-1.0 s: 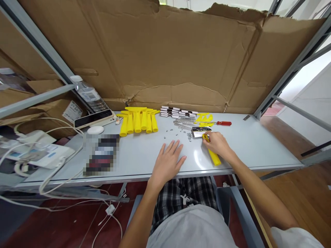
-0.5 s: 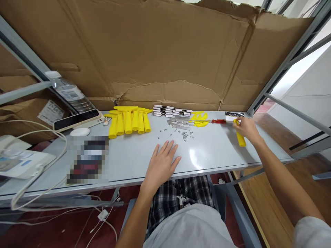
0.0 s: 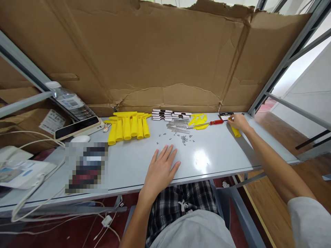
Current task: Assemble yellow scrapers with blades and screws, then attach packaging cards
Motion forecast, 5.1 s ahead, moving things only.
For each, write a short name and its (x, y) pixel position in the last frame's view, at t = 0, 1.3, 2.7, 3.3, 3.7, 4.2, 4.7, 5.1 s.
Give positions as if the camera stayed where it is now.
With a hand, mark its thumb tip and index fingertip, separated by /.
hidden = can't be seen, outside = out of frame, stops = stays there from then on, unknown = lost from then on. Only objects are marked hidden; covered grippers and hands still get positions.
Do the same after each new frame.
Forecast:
yellow scraper handle: hidden (127, 130) (185, 144) (184, 150) (190, 158) (186, 160) (177, 157) (180, 159)
left hand: (178, 162)/(177, 150) (134, 120)/(129, 117) (192, 142)/(183, 130) (188, 136)/(182, 134) (193, 143)/(189, 141) (191, 145)/(188, 144) (181, 145)/(179, 143) (183, 143)/(184, 146)
right hand: (229, 120)/(231, 119) (209, 121)/(208, 118) (188, 131)/(189, 132) (189, 135)/(190, 140) (195, 131)/(196, 134) (189, 131)/(190, 131) (188, 132)/(189, 131) (187, 133)/(186, 134)

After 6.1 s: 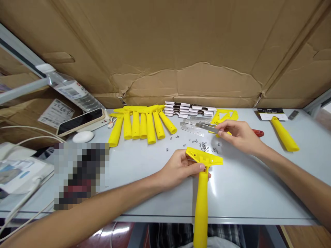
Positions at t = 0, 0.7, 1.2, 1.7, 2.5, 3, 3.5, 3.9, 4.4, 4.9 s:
metal scraper blade: (207, 127) (216, 158) (205, 160) (198, 151) (198, 149) (198, 149) (201, 149) (204, 138) (197, 148) (198, 147)
left hand: (207, 167)/(208, 163) (211, 169)/(210, 164) (209, 163)/(203, 162) (202, 154)/(200, 155) (204, 158)/(201, 156) (207, 159)/(202, 157) (207, 161)/(204, 158) (206, 159)/(202, 156) (206, 159)/(202, 153) (206, 159)/(203, 157)
right hand: (217, 133)/(214, 131) (213, 150)/(205, 131) (203, 151)/(206, 142) (205, 168)/(213, 168) (212, 155)/(214, 155) (209, 156)/(218, 157) (210, 160)/(221, 156) (217, 138)/(217, 143) (206, 150)/(211, 147) (204, 154)/(209, 151)

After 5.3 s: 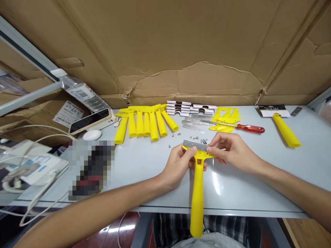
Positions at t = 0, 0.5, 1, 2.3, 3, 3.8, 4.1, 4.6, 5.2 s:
yellow scraper handle: (198, 185) (197, 183) (199, 182) (206, 170) (207, 174) (208, 173) (209, 173) stops
metal scraper blade: (197, 145) (196, 145) (197, 144) (197, 136) (201, 138) (201, 138) (203, 137) (201, 140) (201, 142)
yellow plastic clamp plate: hidden hidden hidden (219, 128) (217, 131) (231, 117) (212, 126) (207, 133) (204, 137)
left hand: (200, 146)/(200, 152) (198, 145)/(200, 149) (199, 146)/(202, 146) (190, 135)/(186, 131) (192, 137)/(188, 134) (192, 137)/(188, 134) (193, 138)/(186, 135) stops
right hand: (204, 153)/(210, 150) (206, 150)/(214, 161) (207, 149)/(214, 161) (227, 130)/(226, 129) (219, 134)/(215, 132) (235, 120)/(237, 113) (224, 123)/(229, 123) (222, 127)/(223, 129) (217, 131)/(220, 134)

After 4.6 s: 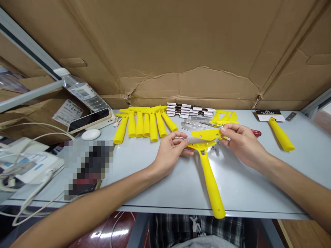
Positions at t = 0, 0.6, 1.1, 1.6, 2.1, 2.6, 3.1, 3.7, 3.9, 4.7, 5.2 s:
yellow scraper handle: (208, 174) (208, 176) (207, 176) (208, 175) (211, 178) (210, 183) (212, 180) (215, 177) (214, 179) (212, 175) (212, 175)
yellow plastic clamp plate: (206, 134) (203, 138) (214, 126) (206, 128) (203, 126) (200, 127) (202, 128) (207, 122) (205, 124) (202, 138) (201, 140)
left hand: (192, 139)/(186, 137) (193, 141)/(184, 138) (192, 141)/(190, 141) (192, 140)/(191, 141) (196, 141)/(192, 140) (196, 142)/(188, 138) (196, 144)/(185, 138) (195, 146)/(191, 153) (194, 147)/(191, 154) (192, 144)/(191, 151) (192, 144)/(191, 150)
right hand: (220, 129)/(221, 132) (216, 133)/(219, 136) (223, 125)/(227, 127) (219, 131)/(215, 131) (210, 142)/(209, 131) (211, 145)/(208, 133) (212, 141)/(210, 132) (215, 140)/(214, 127) (214, 141)/(213, 128) (215, 138)/(212, 131) (213, 137)/(211, 137)

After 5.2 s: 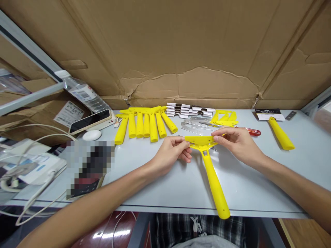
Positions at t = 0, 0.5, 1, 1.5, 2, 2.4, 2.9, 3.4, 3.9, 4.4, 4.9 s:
yellow scraper handle: (212, 175) (213, 176) (215, 180) (210, 183) (207, 182) (207, 186) (203, 177) (200, 177) (202, 175) (203, 172) (206, 172)
metal scraper blade: hidden hidden hidden hidden hidden hidden hidden (193, 137) (189, 139) (197, 138) (200, 138)
yellow plastic clamp plate: (200, 140) (200, 144) (202, 145) (203, 147) (201, 146) (201, 148) (204, 143) (204, 143) (202, 142) (232, 149) (224, 154)
left hand: (191, 144)/(190, 150) (192, 146)/(192, 151) (194, 146)/(192, 153) (195, 146)/(195, 152) (191, 135)/(192, 147) (191, 138)/(194, 139) (198, 145)/(199, 140) (197, 145)/(197, 133) (194, 141)/(193, 138) (190, 138)/(188, 134) (194, 140)/(190, 135)
right hand: (213, 137)/(210, 137) (212, 141)/(211, 137) (213, 147)/(215, 135) (214, 150)/(209, 145) (212, 152)/(206, 146) (211, 152)/(206, 147) (214, 149)/(208, 143) (214, 151)/(205, 142) (213, 143)/(212, 141) (223, 137)/(224, 141) (210, 141)/(215, 150)

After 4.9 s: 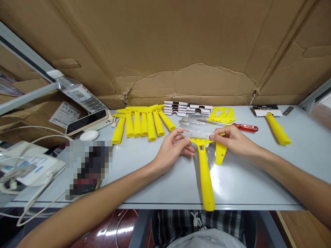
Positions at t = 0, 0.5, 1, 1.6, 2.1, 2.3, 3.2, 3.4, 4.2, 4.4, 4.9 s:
metal scraper blade: (198, 135) (200, 128) (201, 128) (198, 131) (198, 138) (199, 138) (198, 136) (198, 135) (198, 133) (198, 136) (199, 136)
yellow plastic clamp plate: (221, 151) (219, 147) (218, 150) (187, 118) (193, 127) (192, 126) (188, 119) (187, 116) (190, 123) (191, 127) (192, 127)
left hand: (191, 138)/(187, 132) (217, 162)/(207, 159) (211, 158)/(206, 165) (181, 124)/(184, 128) (192, 137)/(189, 134) (193, 137)/(188, 136) (184, 129)/(187, 131) (181, 128)/(186, 127) (184, 130)/(184, 127) (189, 134)/(184, 128) (189, 137)/(184, 130)
right hand: (207, 138)/(213, 146) (209, 133)/(212, 142) (210, 131)/(212, 140) (209, 134)/(209, 139) (207, 138)/(207, 133) (208, 136)/(208, 135) (209, 136)/(211, 131) (210, 136)/(212, 131) (210, 133)/(213, 131) (209, 135)/(212, 133) (209, 136)/(211, 134)

